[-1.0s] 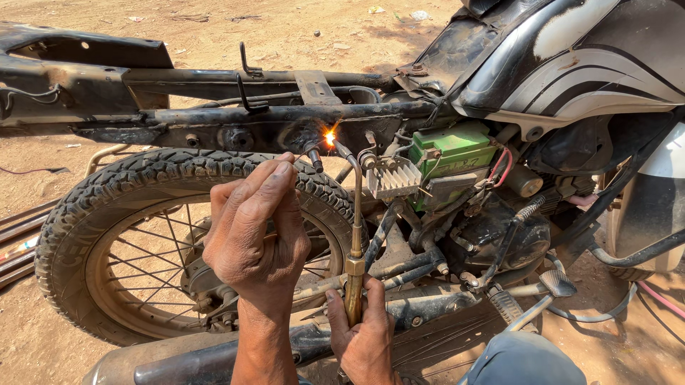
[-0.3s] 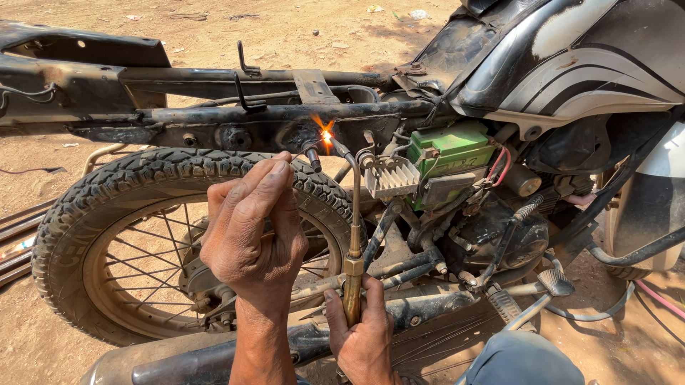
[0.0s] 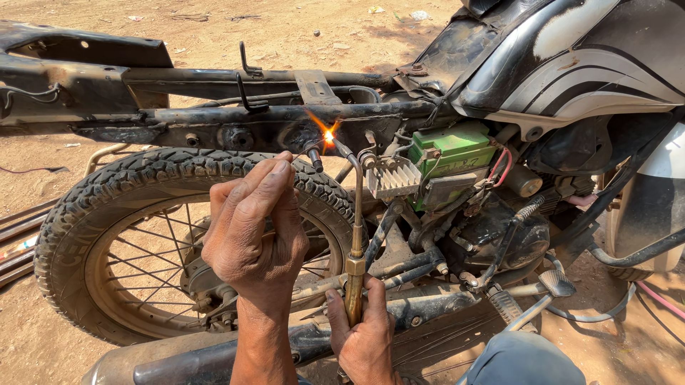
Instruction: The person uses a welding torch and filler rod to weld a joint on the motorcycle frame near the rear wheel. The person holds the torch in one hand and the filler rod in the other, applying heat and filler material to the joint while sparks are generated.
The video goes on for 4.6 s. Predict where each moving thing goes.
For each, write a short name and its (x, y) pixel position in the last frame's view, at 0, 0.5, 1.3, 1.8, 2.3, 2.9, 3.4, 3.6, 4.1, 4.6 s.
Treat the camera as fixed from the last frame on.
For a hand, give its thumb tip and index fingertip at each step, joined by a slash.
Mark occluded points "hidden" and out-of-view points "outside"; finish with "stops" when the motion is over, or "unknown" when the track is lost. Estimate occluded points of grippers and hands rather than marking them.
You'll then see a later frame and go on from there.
thin metal filler rod: (305, 150) (302, 150) (301, 150) (297, 151) (233, 170) (201, 201) (202, 208) (202, 208) (201, 213) (183, 220)
left hand: (293, 175)/(287, 167) (290, 174)/(282, 166) (289, 175)/(282, 169) (283, 179)/(273, 174) (199, 203)/(180, 205) (142, 224)/(118, 229) (141, 224)/(124, 225) (142, 227)/(122, 223) (140, 225)/(120, 224) (118, 233)/(98, 236)

